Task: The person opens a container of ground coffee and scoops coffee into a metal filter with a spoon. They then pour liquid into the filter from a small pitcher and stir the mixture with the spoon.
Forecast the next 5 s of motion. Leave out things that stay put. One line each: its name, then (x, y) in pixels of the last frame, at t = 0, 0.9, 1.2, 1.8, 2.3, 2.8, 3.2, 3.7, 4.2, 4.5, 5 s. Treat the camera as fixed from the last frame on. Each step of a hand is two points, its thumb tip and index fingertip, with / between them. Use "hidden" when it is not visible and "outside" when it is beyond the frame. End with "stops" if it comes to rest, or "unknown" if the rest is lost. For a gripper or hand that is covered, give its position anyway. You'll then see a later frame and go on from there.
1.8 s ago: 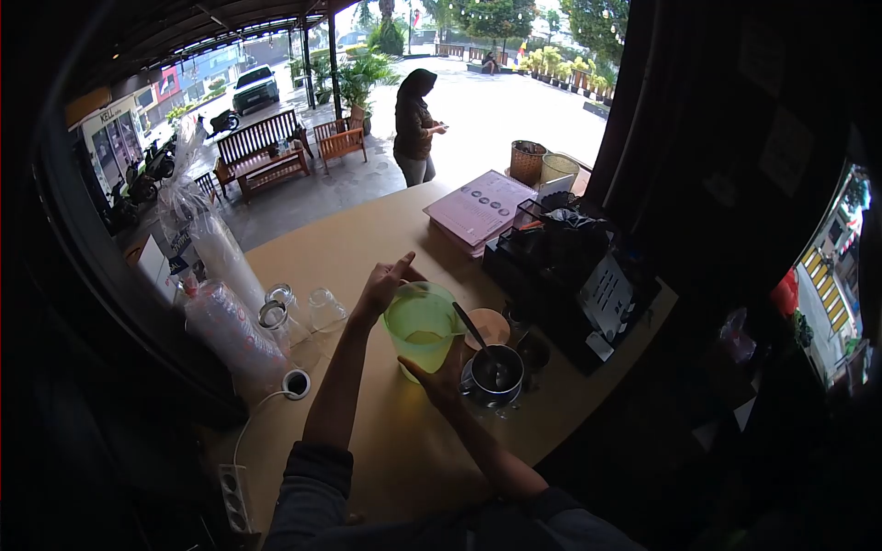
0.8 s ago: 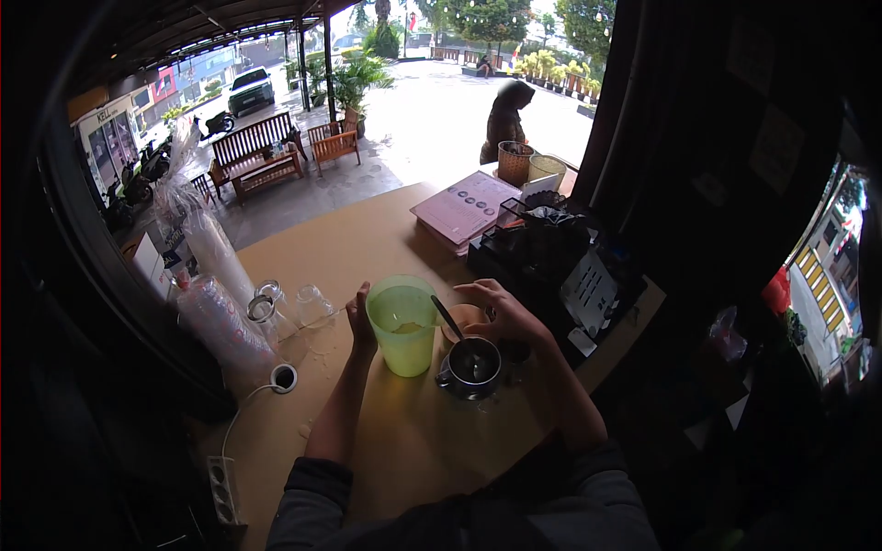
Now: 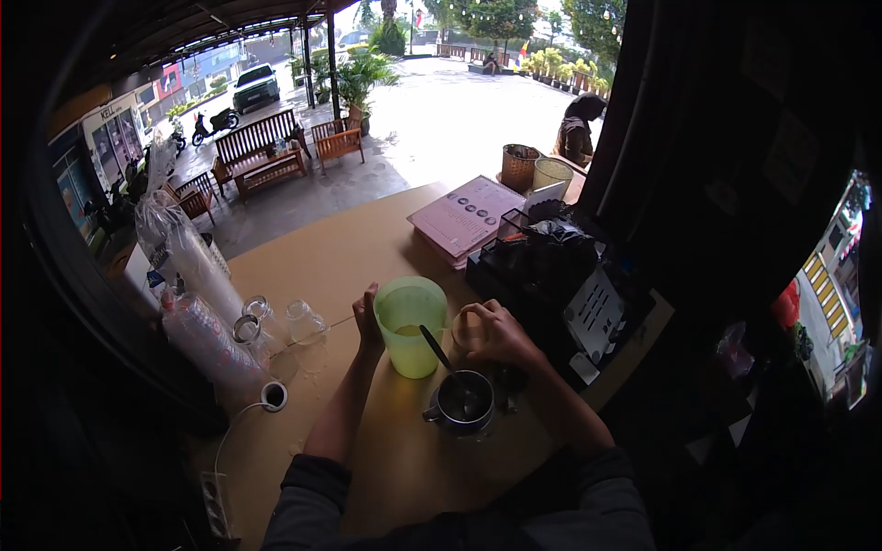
green plastic pitcher: (412, 326) (444, 290) (453, 285) stops
round wooden lid: (473, 332) (479, 335) (480, 335) (483, 335) (478, 338) (477, 335) (490, 325) (536, 338) (554, 391) (541, 399) (539, 401)
left hand: (369, 284)/(381, 308) (409, 249)/(415, 273) (417, 243)/(430, 265) (389, 315)/(393, 312) (466, 367)/(454, 327) (463, 371)/(457, 336) (469, 373)/(458, 334) (471, 371)/(460, 332) (470, 372)/(459, 335) (470, 371)/(461, 337) (462, 366)/(443, 335)
right hand: (470, 359)/(464, 312) (476, 360)/(476, 314) (475, 362)/(479, 311) (472, 360)/(480, 318) (469, 359)/(477, 317) (469, 361)/(477, 320) (479, 354)/(495, 310) (513, 370)/(548, 311) (531, 411)/(580, 387) (518, 417)/(563, 391) (519, 418)/(560, 397)

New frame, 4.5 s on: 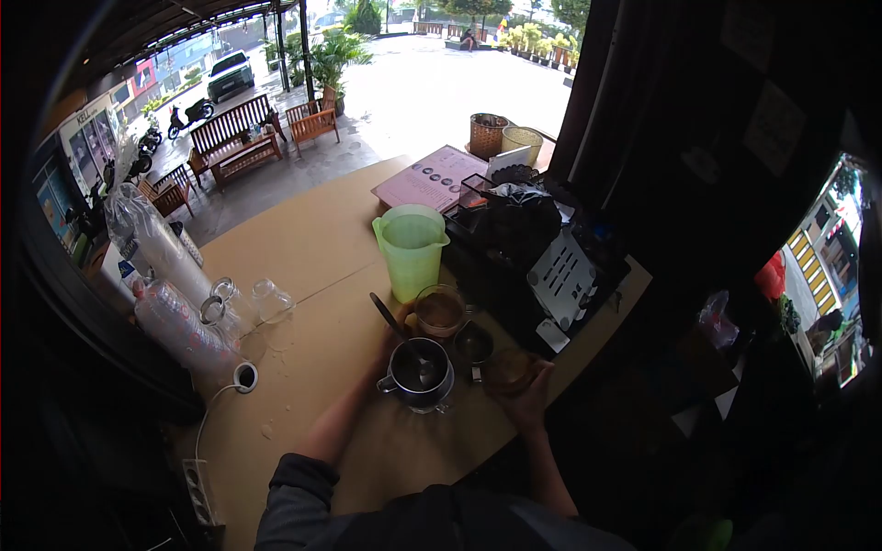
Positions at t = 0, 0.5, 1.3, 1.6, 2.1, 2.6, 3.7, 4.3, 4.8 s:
round wooden lid: (509, 369) (507, 372) (490, 364) stops
glass container of ground coffee: (438, 313) (429, 311) (405, 322) (384, 335) (387, 335) (390, 331) hidden (390, 330) (390, 331)
metal spoon: (398, 332) (398, 332) (398, 332) (394, 323) (452, 327) (417, 301) (410, 313) (424, 303) (445, 297)
left hand: (434, 341)/(423, 306) (426, 336)/(407, 306) (407, 350)/(380, 317) (390, 365)/(371, 327) (398, 365)/(370, 323) (404, 359)/(373, 319) unknown
right hand: (485, 388)/(532, 360) (487, 390)/(529, 367) (495, 355)/(519, 343) (381, 335)/(393, 316) (458, 302)/(455, 309) (430, 272)/(424, 284) (415, 284)/(413, 296) (443, 275)/(437, 283) (478, 269)/(467, 278)

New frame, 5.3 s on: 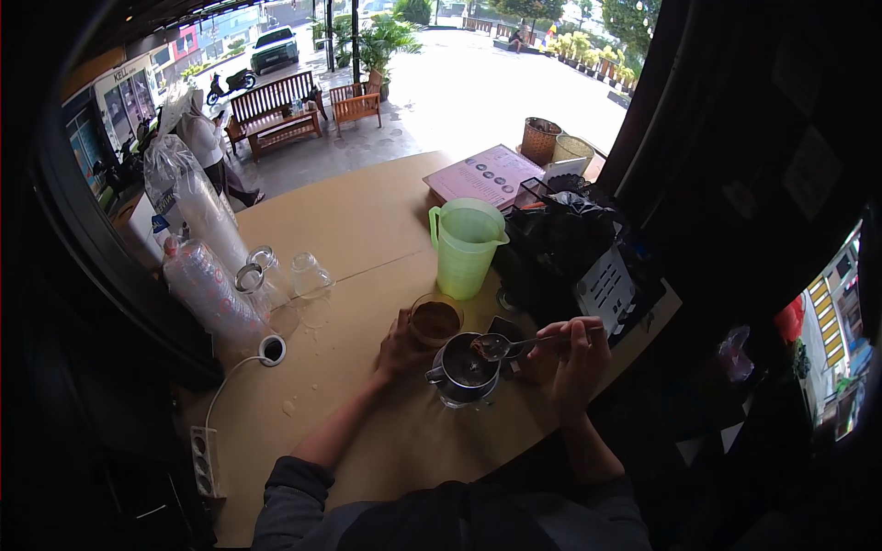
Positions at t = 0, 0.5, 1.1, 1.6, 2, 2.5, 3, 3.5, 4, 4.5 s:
metal spoon: (528, 343) (514, 364) (506, 358) (497, 357) (503, 352) (516, 350) (561, 342) (574, 368) (572, 373) (581, 375)
right hand: (579, 321)/(565, 327) (535, 364)/(537, 364) (521, 366)/(526, 365) (513, 358)/(516, 357) (527, 348)/(525, 348) (569, 332)/(559, 335) (620, 352)/(609, 351) (633, 383)/(623, 383) (630, 385)/(620, 385) (636, 387)/(628, 387)

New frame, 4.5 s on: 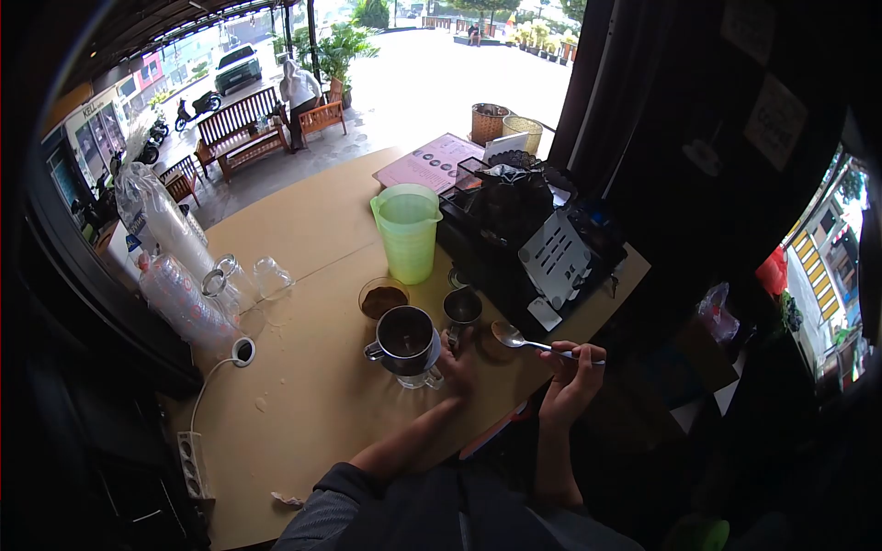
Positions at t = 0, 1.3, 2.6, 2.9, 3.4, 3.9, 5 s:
metal spoon: (540, 346) (567, 334) (452, 319) (439, 313) (438, 319) (430, 314) (408, 324)
small steel pitcher: (463, 309) (488, 287) (342, 309) (349, 311) (355, 316) (342, 316) (348, 349)
left hand: (469, 330)/(463, 333) (473, 311)/(464, 309) (306, 286)/(306, 308) (321, 289)/(317, 307) (333, 293)/(319, 315) (315, 293)/(310, 316) (325, 325)/(326, 337)
right hand: (588, 348)/(579, 349) (622, 341)/(611, 340) (517, 301)/(501, 305) (500, 289)/(484, 297) (498, 293)/(482, 302) (461, 302)/(456, 308) (427, 329)/(429, 327)

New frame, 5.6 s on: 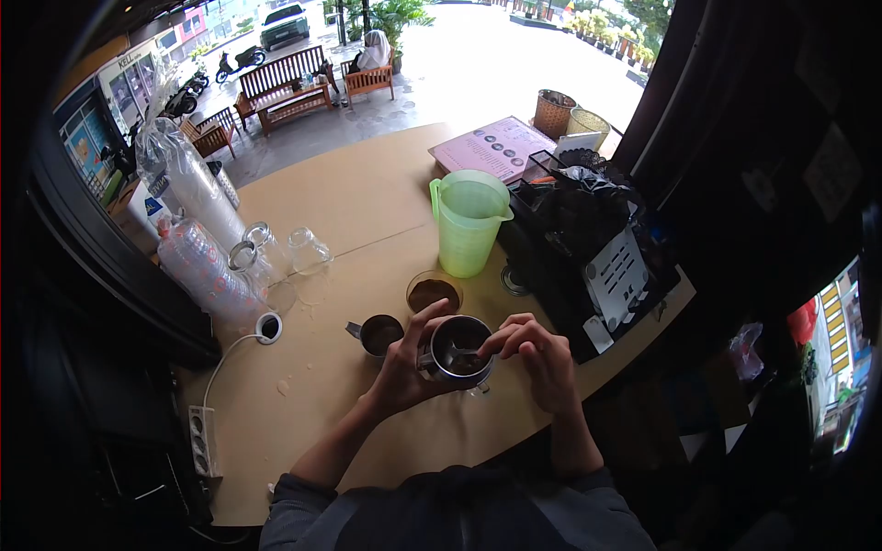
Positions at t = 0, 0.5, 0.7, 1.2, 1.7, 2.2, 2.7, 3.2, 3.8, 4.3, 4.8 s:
metal spoon: (475, 351) (486, 350) (481, 343) (486, 340) stops
small steel pitcher: (382, 337) (382, 337) (382, 337) (384, 341) (382, 333) (394, 298) (420, 298) (429, 298) (407, 300) (420, 304) (376, 319)
left hand: (471, 387)/(445, 301) (469, 379)/(452, 311) (468, 380)/(452, 311) (347, 308)/(357, 315) (356, 305)/(353, 325) (362, 248)/(355, 273) (395, 240)/(386, 269) (406, 240)/(395, 268) (385, 243)/(369, 276) (398, 248)/(376, 282) (350, 278)/(338, 299)
right hand: (508, 349)/(500, 352) (488, 370)/(506, 360) (481, 372)/(495, 358) (511, 359)/(507, 351) (512, 354)/(511, 349) (514, 349)/(515, 347) (508, 349)/(512, 346) stops

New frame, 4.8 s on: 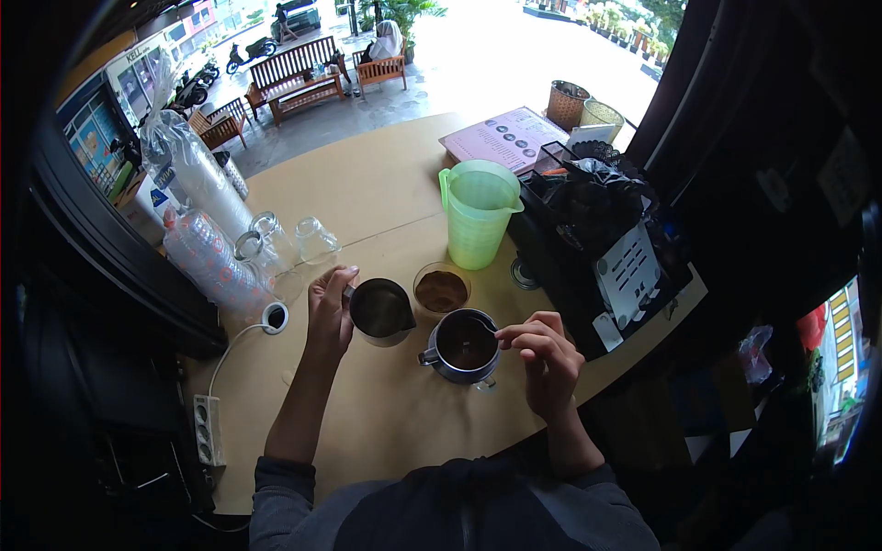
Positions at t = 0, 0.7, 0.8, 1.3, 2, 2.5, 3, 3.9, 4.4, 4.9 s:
metal spoon: (493, 333) (494, 338) (489, 338) (471, 338) (478, 334) (474, 347) (465, 338) (479, 358) (469, 346) (469, 350)
small steel pitcher: (380, 311) (367, 336) stops
left hand: (355, 270)/(342, 291) (339, 300)/(337, 302) (351, 316)/(333, 296) (478, 378)/(449, 299) (480, 376)/(451, 312) (479, 376)/(451, 312) unknown
right hand: (512, 347)/(514, 344) (508, 370)/(518, 357) (501, 367)/(511, 357) (495, 353)/(502, 350) (469, 376)/(493, 365) (495, 359)/(503, 353) (495, 357)/(495, 348) (458, 410)/(484, 386) (456, 407)/(479, 379) (525, 369)/(502, 359)

